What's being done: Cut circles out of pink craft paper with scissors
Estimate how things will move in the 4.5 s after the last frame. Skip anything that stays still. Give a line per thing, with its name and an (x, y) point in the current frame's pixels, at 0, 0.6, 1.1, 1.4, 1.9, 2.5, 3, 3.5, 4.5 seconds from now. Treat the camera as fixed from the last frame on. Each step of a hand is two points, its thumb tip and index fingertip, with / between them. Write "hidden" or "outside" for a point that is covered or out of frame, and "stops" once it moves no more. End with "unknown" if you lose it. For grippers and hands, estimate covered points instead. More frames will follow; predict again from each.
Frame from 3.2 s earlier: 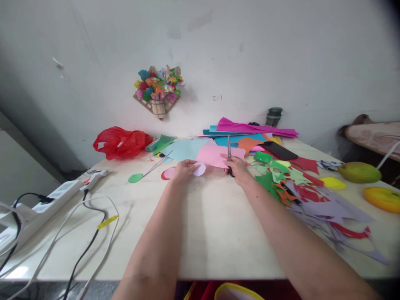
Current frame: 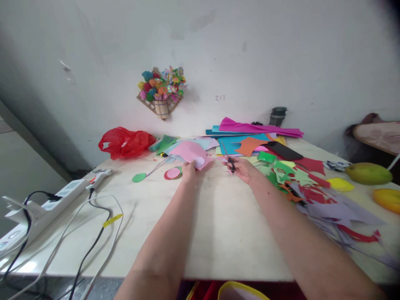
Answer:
pink craft paper sheet: (190, 153) (192, 152) (193, 151) (199, 151) (203, 151) (204, 152) stops
pale lilac paper circle: (199, 162) (201, 160) (203, 159) (208, 159) (214, 162) (215, 165) stops
left hand: (198, 159)/(194, 162) (199, 159)/(196, 158) (200, 156)/(198, 155) (206, 155)/(205, 155) (212, 157)/(212, 158) (214, 158)/(213, 158) (211, 159)/(213, 159) (215, 163)/(217, 163) (209, 159)/(213, 160)
right hand: (228, 165)/(227, 158) (224, 163)/(226, 167) (227, 151)/(226, 158) (216, 159)/(224, 158) (219, 158)/(229, 155) (219, 159)/(228, 154) (218, 160)/(226, 152) stops

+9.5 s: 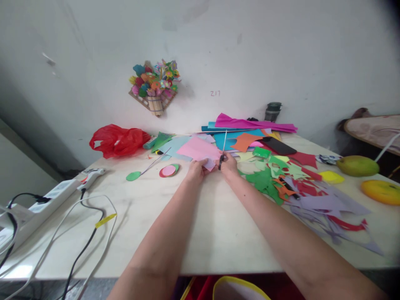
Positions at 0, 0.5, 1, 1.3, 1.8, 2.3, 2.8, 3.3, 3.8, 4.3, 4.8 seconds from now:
pink craft paper sheet: (199, 151) (199, 151) (195, 150) (190, 151) (187, 151) stops
pale lilac paper circle: (209, 164) (209, 165) (207, 161) (201, 159) (198, 158) stops
black-handled scissors: (223, 154) (223, 154) (224, 154) (223, 158) (224, 167) (214, 166) (210, 167) (209, 166) stops
left hand: (209, 159)/(208, 156) (210, 159)/(209, 156) (208, 157)/(205, 157) (200, 155)/(197, 153) (196, 155)/(193, 153) (195, 156)/(193, 153) (195, 156)/(193, 153) (196, 157)/(194, 154) (196, 157)/(194, 156) stops
right hand: (214, 159)/(218, 152) (213, 159)/(217, 152) (214, 156)/(221, 154) (216, 158)/(219, 161) (221, 170)/(225, 174) (209, 164)/(212, 171) (202, 165)/(207, 171) (201, 163)/(206, 170) (200, 162)/(205, 170) (198, 163)/(205, 171) (197, 164)/(204, 171)

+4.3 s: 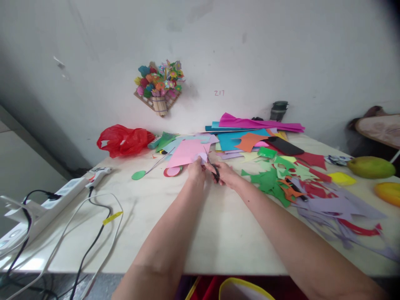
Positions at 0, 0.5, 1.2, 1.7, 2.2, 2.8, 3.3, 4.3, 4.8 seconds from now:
right hand: (202, 163)/(209, 171) (201, 163)/(208, 171) (201, 165)/(210, 171) (202, 165)/(211, 171) (205, 164)/(211, 170) (205, 163)/(212, 169) (206, 164)/(214, 170) (206, 165)/(218, 169) (206, 166)/(218, 169)

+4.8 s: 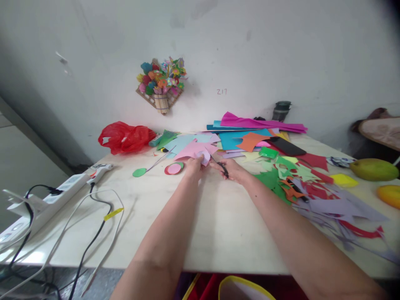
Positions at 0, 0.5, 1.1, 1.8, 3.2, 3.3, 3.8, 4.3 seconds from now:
pink craft paper sheet: (196, 150) (196, 149) (198, 149) (201, 149) (205, 150) stops

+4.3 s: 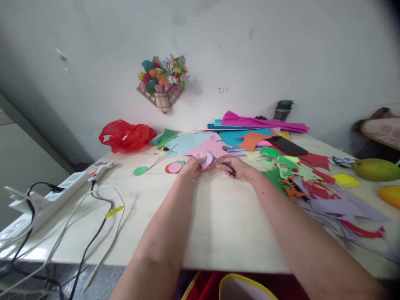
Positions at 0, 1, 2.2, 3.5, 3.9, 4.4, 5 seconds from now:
pink craft paper sheet: (208, 149) (210, 151) (211, 151) (212, 150) (214, 152) (217, 157) (213, 152)
pale lilac paper circle: (207, 160) (206, 161) (205, 162) (206, 161) (211, 164) (216, 169) (215, 163)
black-handled scissors: (224, 165) (225, 165) (226, 166) (228, 171) (230, 175) stops
left hand: (208, 158)/(208, 155) (206, 160)/(207, 156) (207, 161)/(210, 158) (208, 157)/(207, 160) (216, 162)/(216, 163) (223, 167)/(224, 166) (220, 160)/(220, 159)
right hand: (215, 166)/(224, 168) (217, 169)/(226, 171) (220, 171)/(223, 172) (229, 176)/(231, 177) (221, 161)/(225, 168) (218, 163)/(224, 168) (220, 159)/(223, 164)

